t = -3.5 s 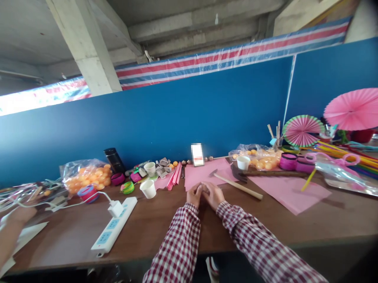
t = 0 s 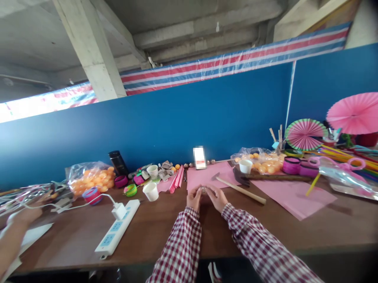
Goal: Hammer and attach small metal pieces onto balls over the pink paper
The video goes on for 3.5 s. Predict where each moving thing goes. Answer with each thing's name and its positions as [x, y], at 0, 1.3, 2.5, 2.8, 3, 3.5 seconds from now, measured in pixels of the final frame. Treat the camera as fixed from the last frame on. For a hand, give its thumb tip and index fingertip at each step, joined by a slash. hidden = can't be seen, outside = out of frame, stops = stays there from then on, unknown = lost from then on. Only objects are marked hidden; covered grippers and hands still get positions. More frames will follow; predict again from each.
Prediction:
small ball studded with metal pieces: [203, 189] [202, 191] [200, 190] [199, 189] [197, 189] [193, 188]
hammer with wooden handle: [239, 189] [239, 189] [239, 189] [237, 188] [238, 189] [224, 184]
left hand: [201, 188]/[201, 185] [204, 190]/[203, 185] [196, 186]/[197, 183] [196, 187]/[196, 184] [195, 188]/[194, 184] [192, 187]/[191, 184]
right hand: [207, 189]/[203, 184] [205, 190]/[202, 185] [227, 182]/[223, 176] [233, 186]/[233, 186] [234, 186]/[233, 187] [222, 185]/[219, 177]

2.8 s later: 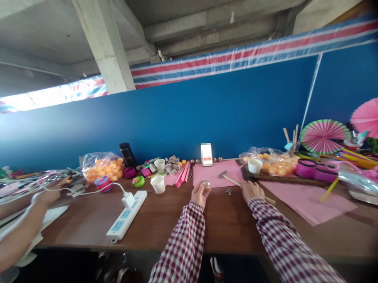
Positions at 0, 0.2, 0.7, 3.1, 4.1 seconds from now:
hammer with wooden handle: [245, 187] [247, 189] [233, 182] [229, 184] [231, 185]
right hand: [241, 185]/[242, 185] [242, 185]/[242, 186] [231, 183]/[228, 175] stops

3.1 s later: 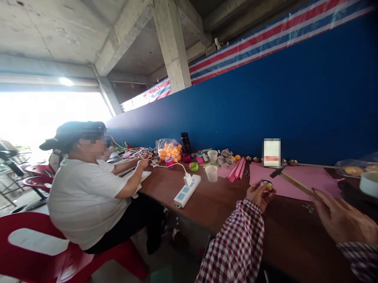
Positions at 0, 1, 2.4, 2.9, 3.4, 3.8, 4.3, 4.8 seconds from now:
small ball studded with metal pieces: [267, 186] [265, 184] [263, 183] [263, 184] [263, 183] [260, 182] stops
left hand: [264, 183]/[265, 180] [266, 183]/[262, 179] [261, 182]/[260, 180] [261, 181]/[259, 180] [260, 181]/[258, 176] [257, 180]/[259, 179] stops
right hand: [312, 200]/[314, 188] [317, 198]/[314, 188] [313, 199]/[310, 187] [311, 199]/[306, 188] [313, 199]/[310, 187] [313, 199]/[310, 187] [311, 199]/[307, 189] [312, 199]/[309, 187]

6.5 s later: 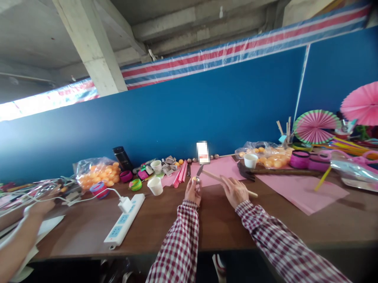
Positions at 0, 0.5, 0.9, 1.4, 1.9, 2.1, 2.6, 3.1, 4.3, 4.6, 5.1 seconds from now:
small ball studded with metal pieces: [196, 181] [196, 180] [195, 180] [195, 181] [194, 180] [195, 180] [194, 181] [195, 181] [200, 182] [202, 183] [204, 183]
hammer with wooden handle: [227, 182] [226, 182] [226, 181] [225, 184] [225, 181] [225, 183] [225, 182] [226, 183] [246, 184] stops
left hand: [194, 180]/[194, 176] [194, 181]/[194, 177] [194, 181]/[192, 176] [192, 181]/[192, 177] [192, 181]/[192, 179] [192, 181]/[193, 179] [191, 181]/[192, 179] [192, 181]/[194, 179] [200, 182]/[197, 177] [202, 183]/[200, 178] [204, 184]/[202, 179]
right hand: [224, 183]/[221, 175] [223, 183]/[221, 176] [223, 183]/[221, 176] [222, 184]/[220, 178] [223, 184]/[220, 176] [222, 184]/[220, 177] [223, 183]/[220, 177] [222, 183]/[220, 176] [229, 184]/[224, 182] [228, 186]/[226, 186] [228, 181]/[226, 180]

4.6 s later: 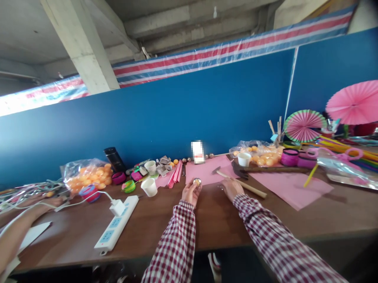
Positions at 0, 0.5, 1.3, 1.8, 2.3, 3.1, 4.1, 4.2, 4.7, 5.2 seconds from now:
right hand: [222, 184]/[220, 185] [222, 180]/[220, 179] [207, 185]/[204, 184] stops

